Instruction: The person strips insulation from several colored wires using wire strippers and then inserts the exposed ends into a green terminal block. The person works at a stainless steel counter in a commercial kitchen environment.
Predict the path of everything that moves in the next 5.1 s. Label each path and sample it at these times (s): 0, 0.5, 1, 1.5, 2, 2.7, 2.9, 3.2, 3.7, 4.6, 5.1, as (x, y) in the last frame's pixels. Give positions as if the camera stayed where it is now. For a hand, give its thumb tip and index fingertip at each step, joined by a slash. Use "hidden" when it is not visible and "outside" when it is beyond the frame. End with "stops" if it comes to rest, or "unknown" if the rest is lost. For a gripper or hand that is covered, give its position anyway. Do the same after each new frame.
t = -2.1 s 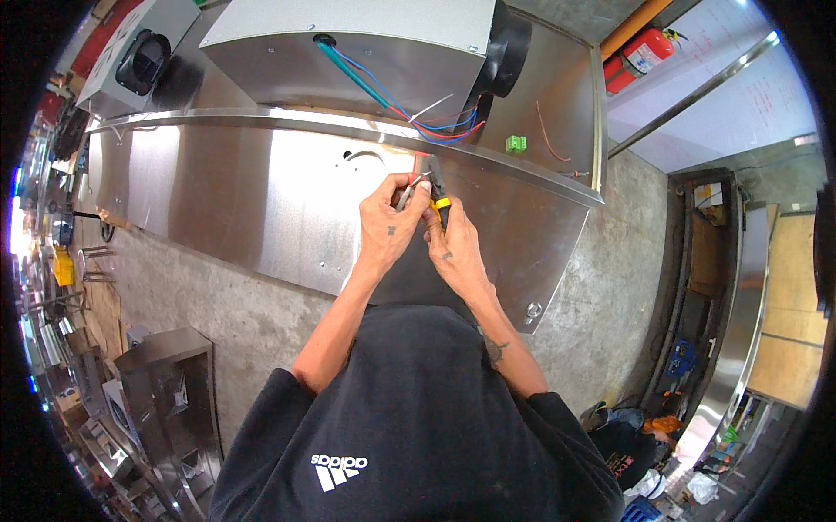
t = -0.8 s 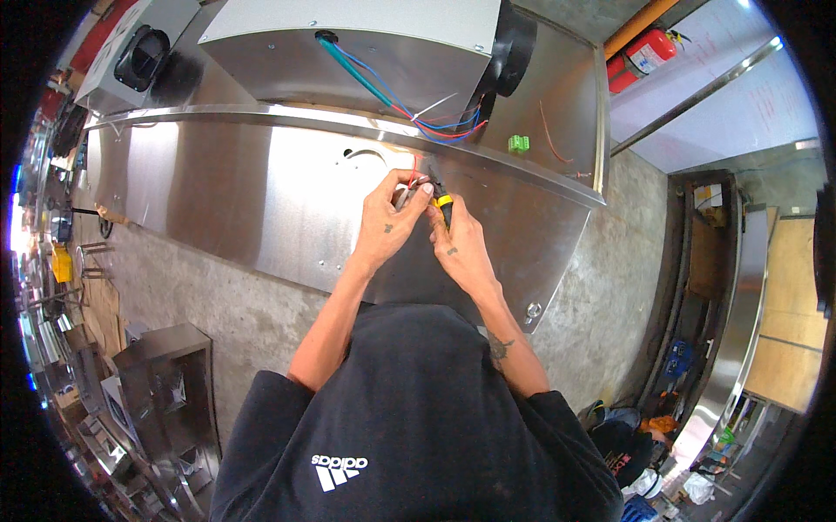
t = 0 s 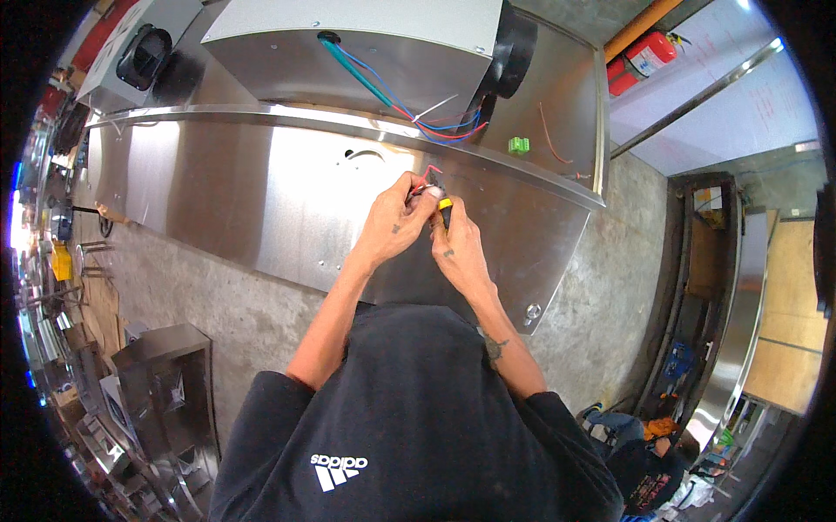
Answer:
yellow and black pliers: (443, 202) (432, 200) (443, 202) (437, 201) (439, 201) (430, 199) (433, 205) (485, 182) (541, 170) (504, 169) (488, 204)
grey multi-core cable: (405, 194) (394, 191) (397, 197) (397, 199) (398, 198) (396, 193) (392, 191) (391, 183) (403, 177) (410, 187) (402, 182)
left hand: (438, 193)/(424, 197) (438, 196)/(414, 206) (426, 188)/(421, 184) (423, 187)/(416, 183) (423, 188)/(418, 185) (440, 199)/(413, 210) (436, 195)/(404, 210) (426, 185)/(401, 200) (412, 186)/(435, 179) (438, 187)/(447, 177) (434, 175)/(433, 171)
right hand: (435, 214)/(441, 204) (432, 217)/(435, 199) (427, 211)/(433, 212) (424, 209)/(434, 208) (426, 209)/(435, 208) (430, 216)/(431, 204) (428, 216)/(432, 205) (471, 188)/(481, 184) (549, 157)/(526, 156) (468, 174)/(485, 157) (481, 191)/(469, 193)

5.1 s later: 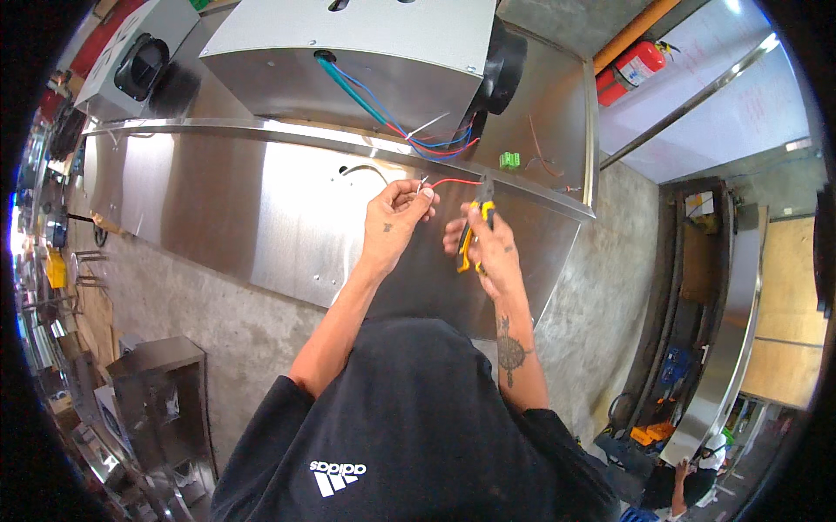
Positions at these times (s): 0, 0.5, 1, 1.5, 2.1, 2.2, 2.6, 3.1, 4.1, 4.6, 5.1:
yellow and black pliers: (481, 219) (454, 232) (452, 232) (451, 227) (447, 219) (447, 219) (446, 219) (447, 221) (437, 220) stops
grey multi-core cable: (397, 198) (412, 208) (412, 211) (412, 213) (407, 214) (408, 214) (408, 214) (408, 213) (396, 206) (396, 213) (395, 214)
short red wire piece: (457, 181) (472, 192) (467, 199) (470, 210) (471, 207) (473, 190) (461, 177) (446, 176) (433, 179) (443, 178) (445, 201)
left hand: (428, 191)/(427, 187) (439, 199)/(433, 190) (438, 202)/(434, 195) (438, 209)/(436, 200) (433, 205)/(428, 196) (433, 206)/(429, 197) (434, 205)/(429, 197) (433, 205)/(427, 199) (443, 218)/(423, 216) (423, 205)/(419, 197) (423, 205)/(419, 197)
right hand: (474, 207)/(462, 208) (445, 240)/(446, 236) (443, 237)/(442, 240) (441, 232)/(441, 234) (433, 225)/(442, 225) (432, 225)/(440, 225) (433, 226)/(442, 223) (432, 225)/(439, 229) (427, 231)/(433, 223) (427, 225)/(436, 225) (425, 224)/(435, 216)

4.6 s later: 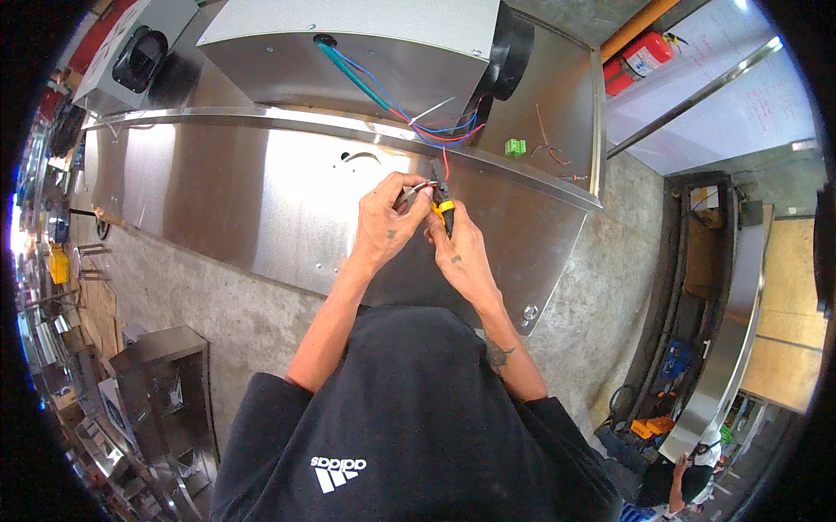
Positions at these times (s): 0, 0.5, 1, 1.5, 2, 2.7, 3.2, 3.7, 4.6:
yellow and black pliers: (443, 206) (441, 205) (441, 204) (441, 205) (439, 206) (505, 170) (544, 182) (472, 177) (476, 183)
grey multi-core cable: (398, 200) (397, 201) (399, 200) (399, 200) (402, 198) (386, 189) (386, 176) (405, 195) (405, 210)
short red wire piece: (447, 164) (448, 188) (451, 187) (451, 188) (448, 188) (519, 155) (567, 146) stops
left hand: (426, 192)/(421, 184) (425, 192)/(422, 184) (424, 192)/(419, 188) (425, 190)/(421, 188) (435, 199)/(423, 197) (421, 189)/(390, 208) (406, 186)/(407, 183) (428, 194)/(429, 184) (434, 204)/(437, 189)
right hand: (430, 213)/(439, 212) (428, 211)/(438, 203) (430, 211)/(439, 207) (429, 211)/(438, 204) (432, 217)/(441, 203) (493, 174)/(507, 160) (539, 170)/(528, 169) (439, 188)/(456, 172) (442, 189)/(462, 175)

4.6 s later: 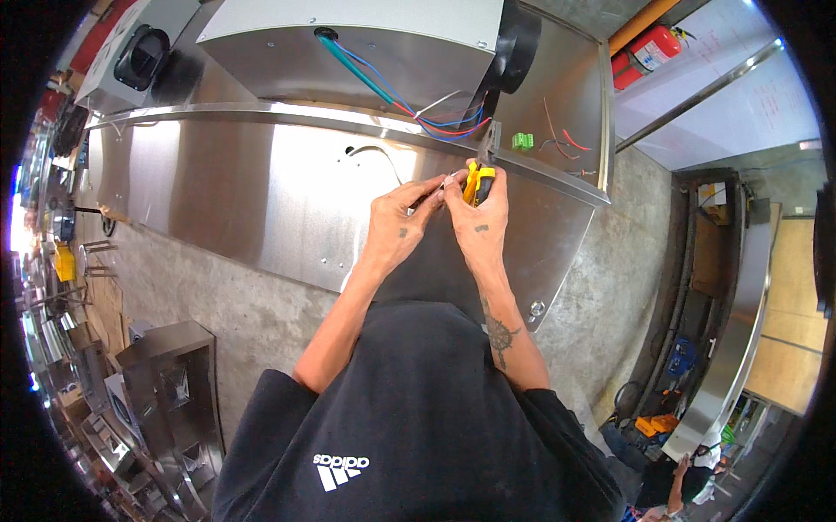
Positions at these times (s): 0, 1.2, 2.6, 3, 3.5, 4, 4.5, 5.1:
yellow and black pliers: (482, 172) (458, 172) (462, 208) (460, 210) (454, 208) (453, 208) (464, 211) (478, 209)
grey multi-core cable: (410, 200) (402, 177) (424, 194) (421, 198) (415, 195) (415, 195) (412, 182) (419, 191)
left hand: (440, 194)/(443, 179) (411, 176)/(416, 171) (452, 191)/(444, 179) (446, 194)/(441, 181) (440, 194)/(438, 180) (440, 194)/(438, 182) (448, 193)/(445, 184) (463, 195)/(456, 185)
right hand: (448, 179)/(468, 165) (433, 177)/(460, 159) (449, 219)/(457, 210) (451, 221)/(463, 205) (443, 219)/(457, 202) (442, 221)/(455, 205) (452, 217)/(463, 207) (461, 219)/(467, 209)

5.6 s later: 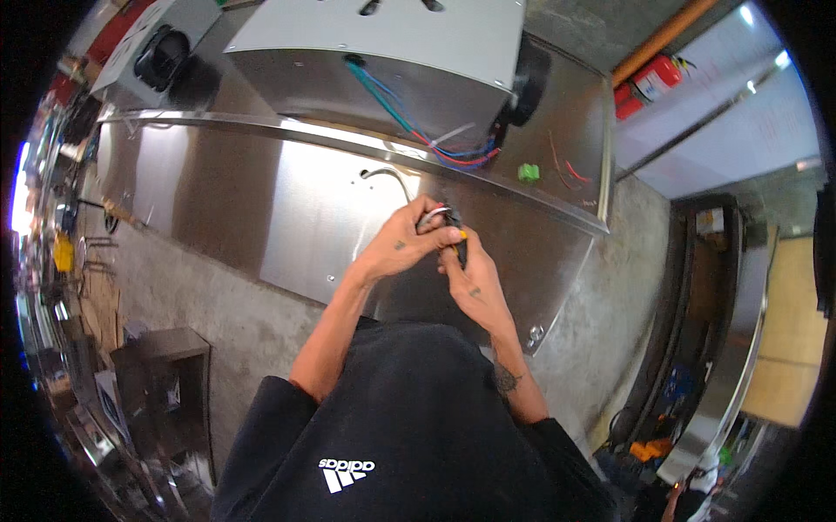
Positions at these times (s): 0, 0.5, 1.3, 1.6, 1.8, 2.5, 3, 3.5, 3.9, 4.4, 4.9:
yellow and black pliers: (458, 232) (444, 237) (486, 218) (489, 207) (484, 202) (472, 198) (481, 207) (466, 230) (455, 236) stops
left hand: (460, 232)/(443, 221) (449, 229)/(424, 236) (458, 217)/(430, 220) (457, 218)/(431, 221) (457, 224)/(436, 222) (453, 230)/(442, 214) (444, 218)/(438, 210) (440, 209)/(435, 202) (442, 212)/(438, 203) stops
right hand: (448, 247)/(453, 231) (432, 247)/(438, 231) (466, 222)/(475, 205) (461, 218)/(476, 190) (456, 215)/(472, 188) (448, 215)/(459, 189) (453, 216)/(469, 193) (454, 235)/(454, 226) (443, 246)/(452, 230) stops

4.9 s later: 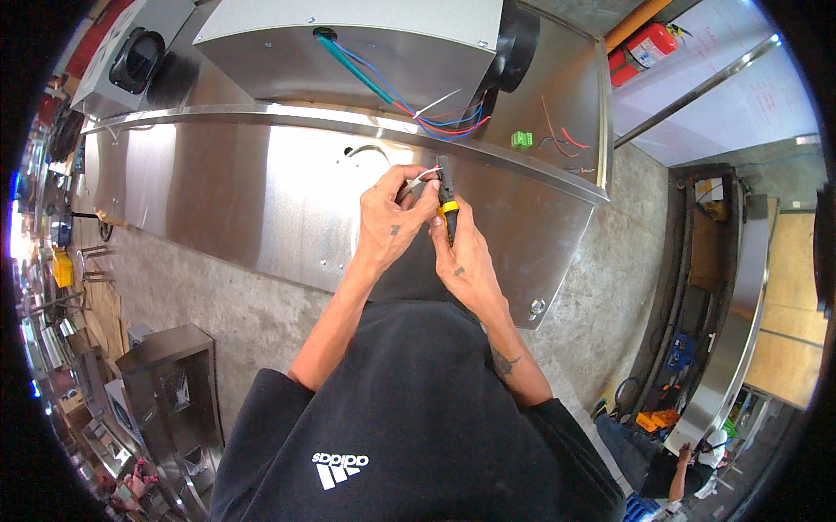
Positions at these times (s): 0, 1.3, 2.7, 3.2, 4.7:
yellow and black pliers: (448, 205) (447, 202) (476, 189) (483, 175) (488, 178)
grey multi-core cable: (401, 192) (402, 188) (409, 187) (417, 192) (419, 194)
left hand: (434, 187)/(427, 175) (432, 180)/(427, 174) (432, 181)/(436, 182) (437, 177)/(448, 176) (453, 186)/(458, 179)
right hand: (438, 217)/(450, 199) (437, 215)/(451, 187) (458, 198)/(465, 184) (456, 189)/(473, 165) (462, 182)/(486, 160)

